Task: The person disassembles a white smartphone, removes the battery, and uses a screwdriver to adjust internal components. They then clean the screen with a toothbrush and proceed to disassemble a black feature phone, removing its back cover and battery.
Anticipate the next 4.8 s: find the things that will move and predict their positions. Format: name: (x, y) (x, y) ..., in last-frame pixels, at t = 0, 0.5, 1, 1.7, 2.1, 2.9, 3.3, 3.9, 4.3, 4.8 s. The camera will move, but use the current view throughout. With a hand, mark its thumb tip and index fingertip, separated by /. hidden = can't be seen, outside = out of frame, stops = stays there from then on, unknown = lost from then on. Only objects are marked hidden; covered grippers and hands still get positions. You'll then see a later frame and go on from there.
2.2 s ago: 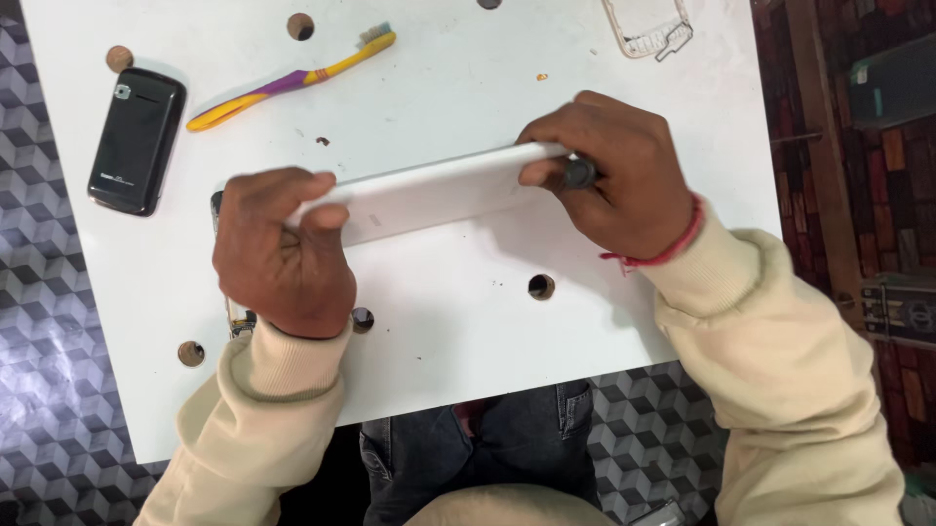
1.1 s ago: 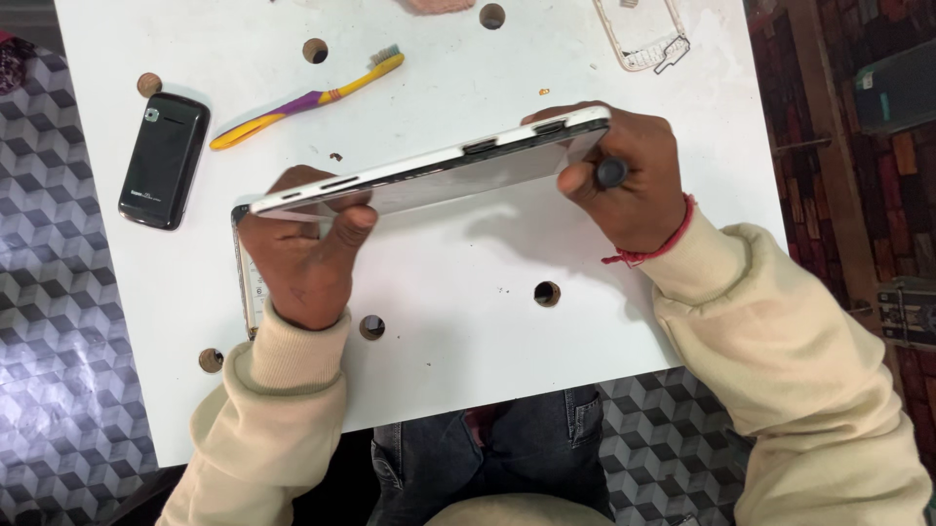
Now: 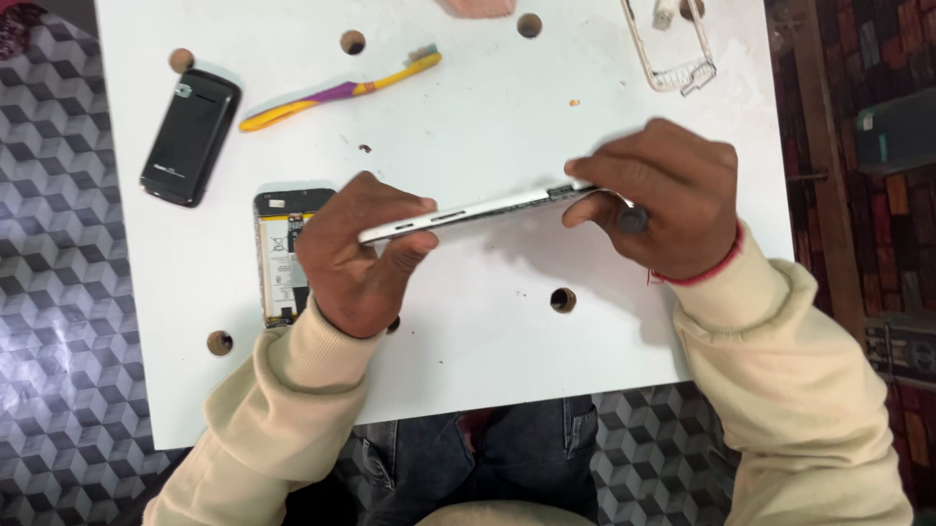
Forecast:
white Samsung tablet with cracked screen: (483, 210) (488, 225) (485, 228) (498, 210) (484, 209) (448, 190) (448, 198) (461, 235) (479, 234) (492, 214)
green and black screwdriver: (632, 219) (621, 257) (628, 240) (658, 208) (640, 212) (591, 183) (579, 190) (548, 207) (565, 189) (604, 207)
left hand: (436, 244)/(423, 207) (465, 251)/(444, 215) (465, 252)/(435, 212) (435, 223)/(416, 199) (425, 215)/(399, 193) (363, 172)/(347, 160) (371, 162)/(358, 143) (438, 215)/(423, 171) (487, 314)/(484, 216) (418, 221)/(442, 163)
right hand: (560, 217)/(582, 173) (547, 228)/(562, 209) (540, 226)/(561, 191) (553, 217)/(581, 177) (563, 209)/(571, 180) (545, 201)/(546, 183) (541, 212)/(585, 208) (536, 211)/(515, 177) (545, 206)/(538, 175) (563, 211)/(561, 203)

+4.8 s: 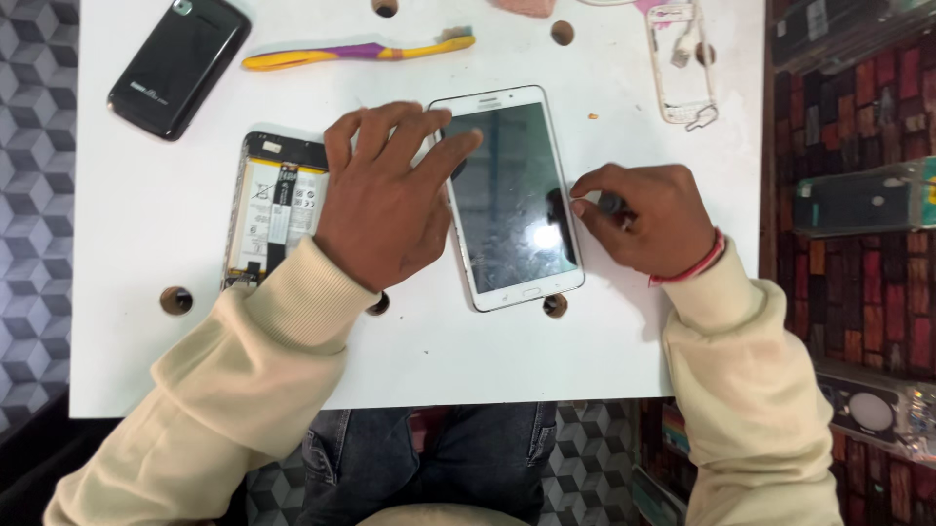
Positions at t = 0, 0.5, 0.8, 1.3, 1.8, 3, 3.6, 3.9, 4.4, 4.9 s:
white Samsung tablet with cracked screen: (507, 197) (509, 215) (507, 244) (503, 246) (499, 263) stops
green and black screwdriver: (614, 206) (632, 178) (744, 161) (659, 167) (597, 169) (562, 177) (618, 137) (583, 181) stops
opened Mi smartphone with exposed battery: (275, 212) (275, 212) (275, 212) (275, 212) (275, 212) hidden hidden (297, 212) (380, 173) (388, 174)
left hand: (435, 192)/(475, 136) (492, 243)/(479, 124) (479, 271)/(493, 161) (487, 261)/(494, 160) (450, 266)/(488, 210) (357, 132)/(351, 108) (355, 181)/(376, 129) (422, 174)/(458, 146) (367, 159)/(381, 102) (386, 210)/(381, 83)
right hand: (578, 204)/(577, 195) (577, 191)/(578, 159) (675, 192)/(649, 138) (594, 185)/(588, 172) (576, 181)/(572, 176) (577, 177)/(585, 158) (587, 154)/(604, 122) (620, 129)/(628, 117) (625, 115)/(635, 111) (572, 204)/(585, 158)

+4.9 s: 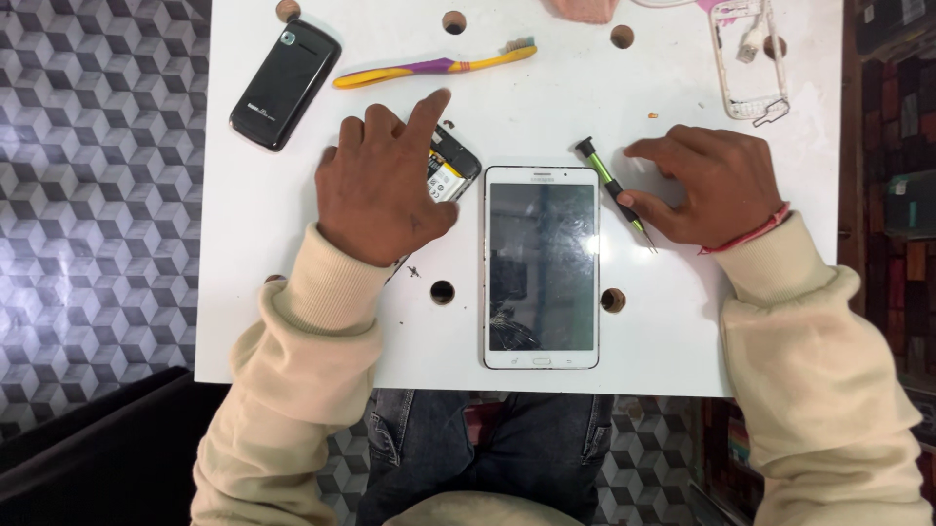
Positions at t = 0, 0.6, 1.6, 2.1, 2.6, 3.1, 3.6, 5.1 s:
white Samsung tablet with cracked screen: (541, 267) (541, 267) (541, 267) (541, 267) (541, 267) (537, 270) (513, 255) (513, 256)
opened Mi smartphone with exposed battery: (442, 172) (387, 107) (446, 160) (460, 152) (540, 114) (555, 111) (560, 113) (550, 122)
left hand: (439, 207)/(437, 90) (418, 117)/(320, 30) (434, 122)/(396, 55) (482, 138)/(412, 60) (460, 156)/(489, 130) (496, 217)/(504, 167) (470, 207)/(509, 140) (511, 222)/(527, 148)
right hand: (619, 202)/(633, 158) (609, 203)/(630, 151) (602, 211)/(618, 182) (481, 275)/(509, 152) (566, 204)/(608, 96) (572, 194)/(623, 87) (576, 196)/(627, 94) (563, 201)/(613, 105)

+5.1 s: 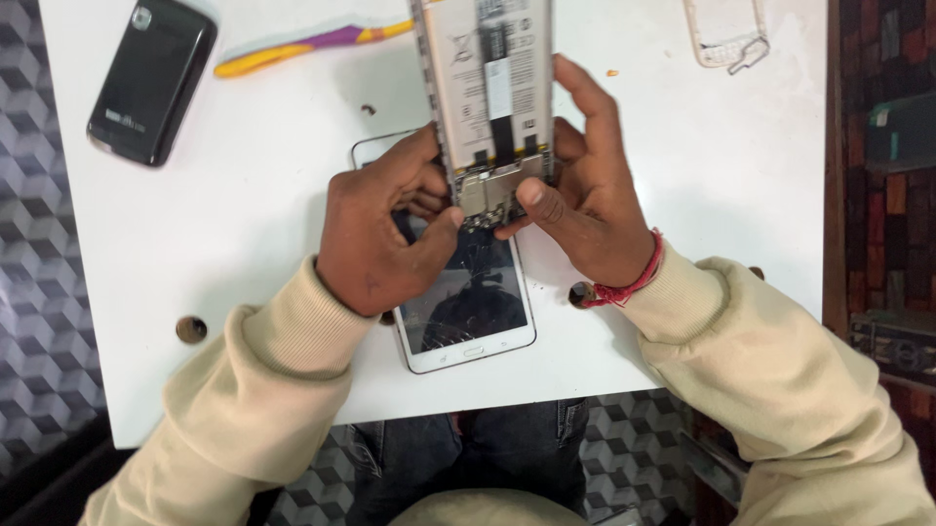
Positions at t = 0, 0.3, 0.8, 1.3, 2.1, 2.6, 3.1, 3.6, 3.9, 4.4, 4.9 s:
green and black screwdriver: (553, 123) (553, 123) (553, 123) (553, 123) (553, 123) (553, 123) (553, 123) (553, 123) (553, 123) (560, 134) (589, 210)
opened Mi smartphone with exposed battery: (488, 91) (485, 80) (473, 97) (464, 102) (479, 111) (470, 114) (462, 118) (466, 115) (460, 114) (445, 108) (435, 118)
left hand: (456, 213)/(464, 125) (453, 200)/(452, 95) (476, 217)/(417, 41) (463, 196)/(404, 45) (501, 248)/(399, 65) (504, 242)/(401, 57) (483, 221)/(467, 118) (475, 213)/(491, 168) (471, 203)/(476, 141) (454, 202)/(475, 171) (453, 194)/(470, 160)
right hand: (513, 185)/(562, 61) (511, 208)/(565, 58) (496, 201)/(538, 68) (490, 219)/(538, 79) (490, 203)/(550, 71) (488, 203)/(544, 73) (504, 184)/(539, 79) (517, 184)/(541, 92) (577, 145)/(598, 84) (547, 137)/(556, 126) (579, 231)/(605, 188)

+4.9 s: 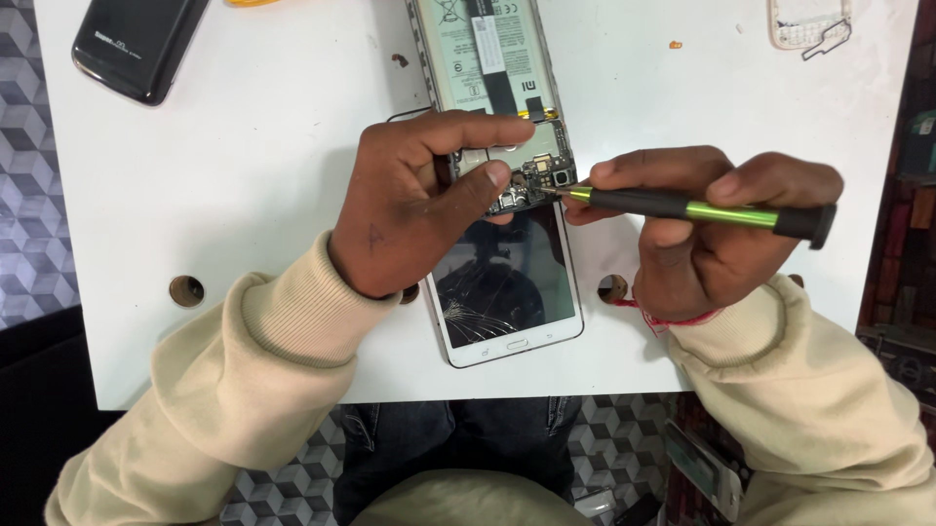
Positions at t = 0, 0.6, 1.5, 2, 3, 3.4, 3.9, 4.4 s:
green and black screwdriver: (687, 209) (643, 265) (628, 288) (615, 112) (603, 92) stops
opened Mi smartphone with exposed battery: (494, 76) (498, 80) (499, 85) (501, 78) (511, 120) stops
left hand: (504, 168)/(527, 130) (503, 170)/(527, 128) (501, 168)/(528, 128) (505, 179)/(525, 108) (515, 192)/(475, 62) (512, 195)/(477, 68) (505, 189)/(471, 75) (495, 195)/(461, 84)
right hand: (662, 230)/(700, 183) (583, 248)/(655, 250) (587, 234)/(579, 251) (654, 111)/(598, 82) (536, 210)/(542, 186) (532, 213)/(544, 188) (546, 206)/(542, 210) (537, 203)/(538, 192)

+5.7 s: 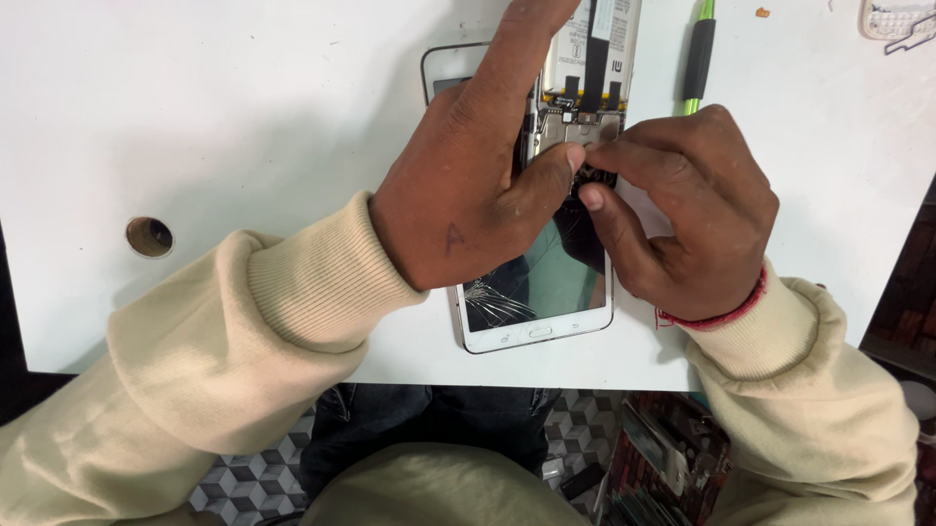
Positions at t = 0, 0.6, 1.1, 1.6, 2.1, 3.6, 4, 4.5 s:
opened Mi smartphone with exposed battery: (585, 76) (586, 74) (580, 74) (579, 77) (576, 76) outside (602, 13) (588, 24)
left hand: (559, 157)/outside (544, 156)/outside (558, 145)/outside (557, 151)/outside (559, 148)/outside (570, 103)/outside (569, 107)/outside (558, 118)/outside
right hand: (577, 180)/(598, 152) (588, 171)/(595, 167) (593, 168)/(591, 160) (590, 177)/(600, 170) (585, 183)/(586, 173) (575, 177)/(601, 161) (580, 180)/(598, 164) (584, 175)/(595, 168)

